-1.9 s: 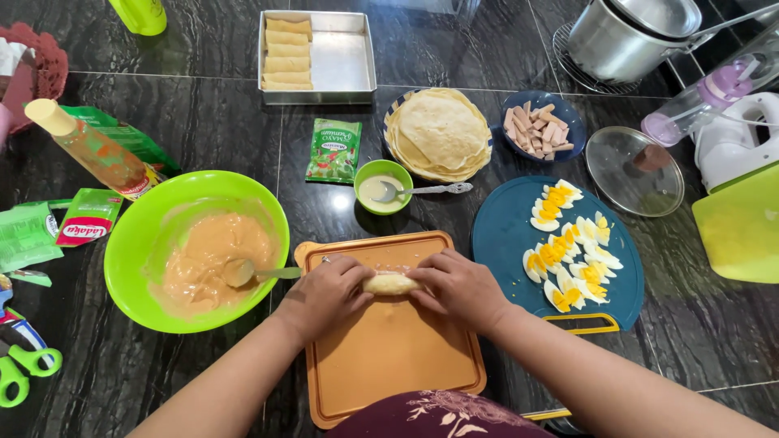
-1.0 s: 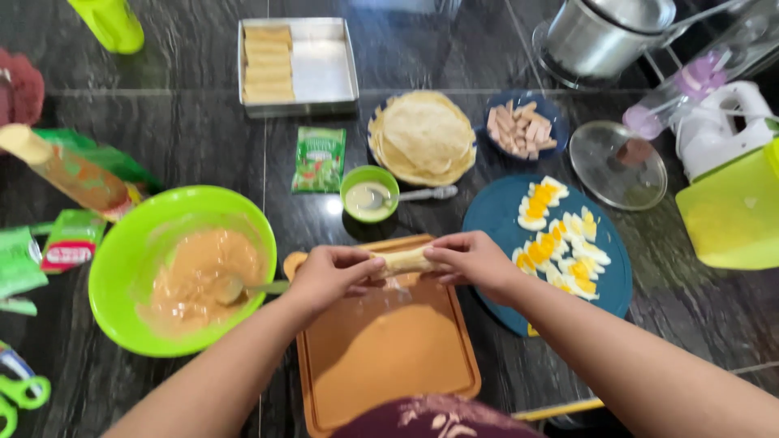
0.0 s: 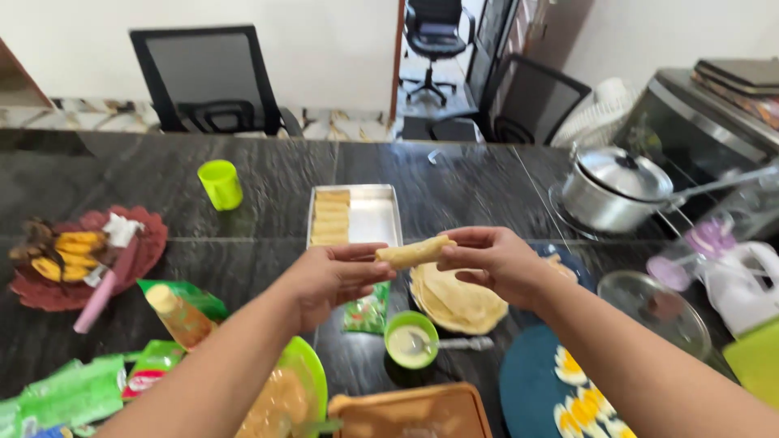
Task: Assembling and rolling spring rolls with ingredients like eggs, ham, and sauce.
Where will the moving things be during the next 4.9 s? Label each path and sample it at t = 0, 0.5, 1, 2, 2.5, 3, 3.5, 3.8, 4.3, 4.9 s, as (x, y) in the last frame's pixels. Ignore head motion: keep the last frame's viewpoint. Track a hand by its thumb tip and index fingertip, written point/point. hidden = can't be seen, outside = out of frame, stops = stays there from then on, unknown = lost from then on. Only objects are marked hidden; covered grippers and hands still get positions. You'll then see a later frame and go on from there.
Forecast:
rolled spring roll: (414, 253) (364, 195) (365, 241) (373, 249) (364, 249) stops
round spring roll wrapper: (460, 292) (460, 292) (460, 292) (460, 292) (460, 292) (459, 285) (457, 282) (453, 278) (453, 245) (480, 313)
left hand: (379, 268)/(386, 250) (336, 199)/(340, 182) (342, 231)/(349, 222) (354, 236)/(352, 238) (450, 287)/(463, 285) (459, 323)/(460, 320) (469, 318)/(465, 307) (465, 278)/(458, 274) (458, 233)/(453, 225) (491, 303)/(479, 292)
right hand: (449, 249)/(439, 240) (386, 190)/(381, 176) (382, 232)/(375, 227) (396, 224)/(379, 232) (553, 282)/(532, 275) (494, 326)/(490, 321) (491, 304)/(492, 299) (480, 275)/(480, 270) (476, 211)/(475, 218) (527, 288)/(514, 289)

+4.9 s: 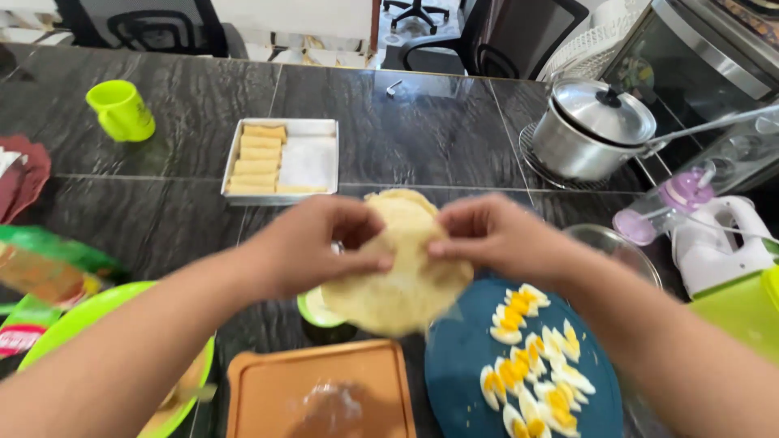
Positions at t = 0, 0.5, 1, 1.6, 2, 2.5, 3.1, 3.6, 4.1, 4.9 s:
round spring roll wrapper: (397, 274) (357, 417) outside outside stops
boiled egg wedge: hidden hidden hidden hidden hidden (537, 304) (518, 320) hidden hidden hidden
left hand: (386, 269)/(377, 254) outside outside (434, 414)/(437, 393) (484, 351)/(471, 329) (502, 322)/(494, 301) (426, 367)/(427, 336) outside/(223, 420) (238, 379)/(248, 349) (383, 256)/(387, 240)
right hand: (434, 251)/(423, 251) outside outside (574, 362)/(571, 349) (583, 320)/(576, 310) (541, 309)/(530, 294) (522, 321)/(512, 312) outside (386, 322)/(390, 309) (485, 218)/(490, 214)

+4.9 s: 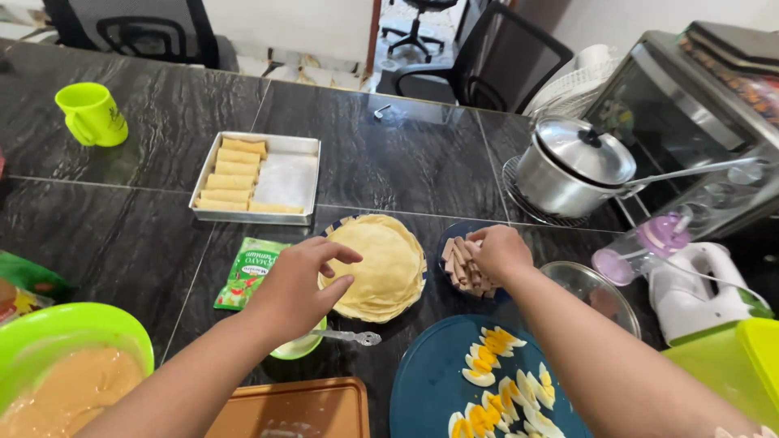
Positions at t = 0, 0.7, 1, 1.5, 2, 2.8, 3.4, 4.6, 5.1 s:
pink ham strip: (475, 249) (425, 273) outside outside outside outside outside outside hidden
metal sauce spoon: (106, 427) (106, 427) (106, 427) (106, 427) (106, 427) (106, 427) (68, 422) outside outside
left hand: (349, 280)/(355, 264) outside/(269, 436) outside outside outside outside outside outside outside
right hand: (465, 243)/(469, 239) (426, 283)/(432, 277) outside outside outside outside (79, 414)/(93, 404) outside outside

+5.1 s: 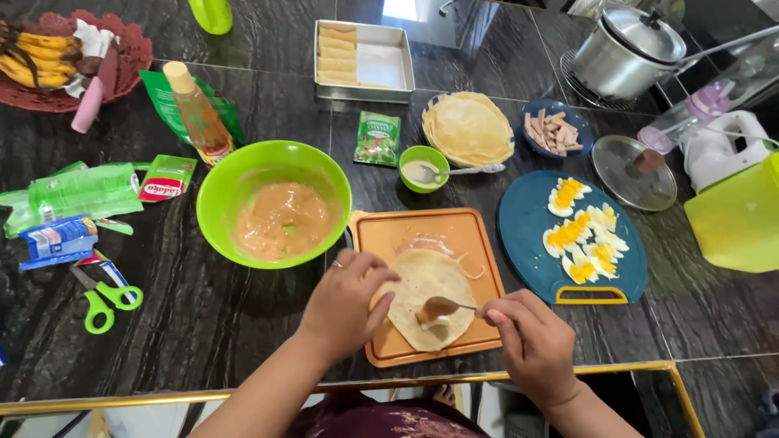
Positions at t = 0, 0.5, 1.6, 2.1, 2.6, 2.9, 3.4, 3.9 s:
metal sauce spoon: (463, 307) (483, 310) (456, 236) (319, 227) (315, 237) (355, 235) (458, 308) (481, 298)
left hand: (390, 300)/(395, 283) (410, 328)/(410, 317) (348, 258)/(354, 246) (203, 219)/(161, 212) (156, 228)/(235, 209) (157, 233)/(229, 219) (240, 262)/(259, 273) (282, 276)/(290, 290)
right hand: (491, 307)/(487, 311) (560, 301)/(534, 307) (528, 231)/(503, 229) (356, 207)/(338, 213) (364, 208)/(345, 218) (412, 218)/(397, 222) (510, 289)/(490, 295) (530, 293)/(510, 294)

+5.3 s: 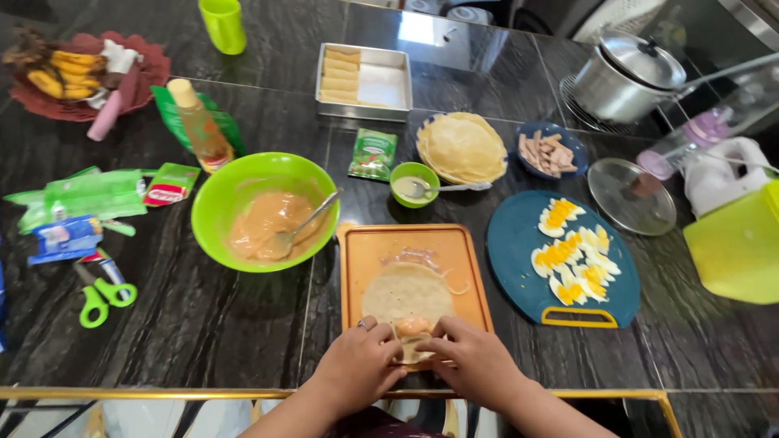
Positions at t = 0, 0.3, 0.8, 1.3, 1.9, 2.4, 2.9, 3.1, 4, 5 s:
round spring roll wrapper: (408, 309) (405, 305) (408, 288) (408, 289) (409, 291) (406, 291) (408, 294) (410, 292) (407, 285) (406, 294)
left hand: (402, 375)/(393, 362) (402, 373)/(395, 359) (399, 312)/(400, 303) (401, 307)/(401, 301) (398, 309)/(399, 299) (397, 314)/(392, 300) (395, 327)/(389, 318) (397, 312)/(390, 304) (404, 316)/(400, 294) (399, 331)/(392, 317)
right hand: (430, 367)/(422, 353) (425, 361)/(428, 353) (423, 306)/(427, 302) (415, 299)/(422, 298) (411, 329)/(417, 298) (419, 311)/(424, 306) (425, 330)/(427, 322) (424, 307)/(430, 300) (418, 296)/(416, 283) (424, 328)/(410, 311)

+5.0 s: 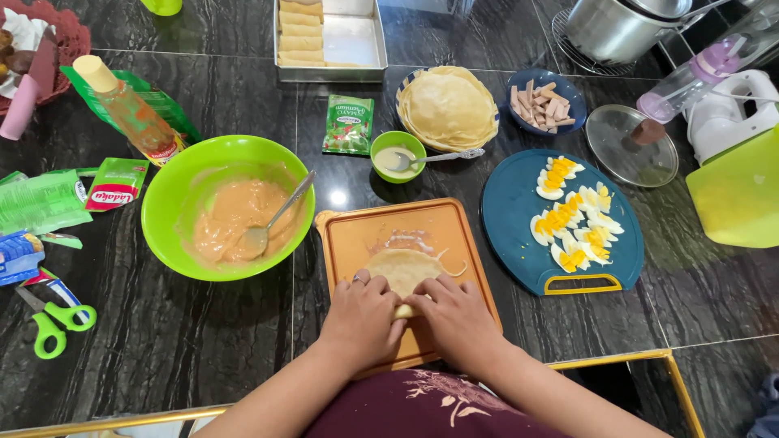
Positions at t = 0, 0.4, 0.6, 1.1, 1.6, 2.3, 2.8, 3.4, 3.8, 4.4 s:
left hand: (400, 323)/(390, 308) (402, 329)/(392, 315) (400, 329)/(392, 313) (407, 329)/(411, 305) (406, 328)/(409, 306) (375, 335)/(369, 307) (387, 315)/(354, 323) (392, 311)/(355, 308) (405, 301)/(396, 301) (407, 327)/(403, 303)
right hand: (426, 318)/(410, 301) (431, 320)/(415, 307) (423, 325)/(414, 302) (455, 306)/(467, 315) (437, 300)/(442, 296) (425, 322)/(419, 300) (435, 315)/(423, 299) (443, 309)/(434, 295) (440, 308)/(431, 295) (435, 320)/(436, 304)

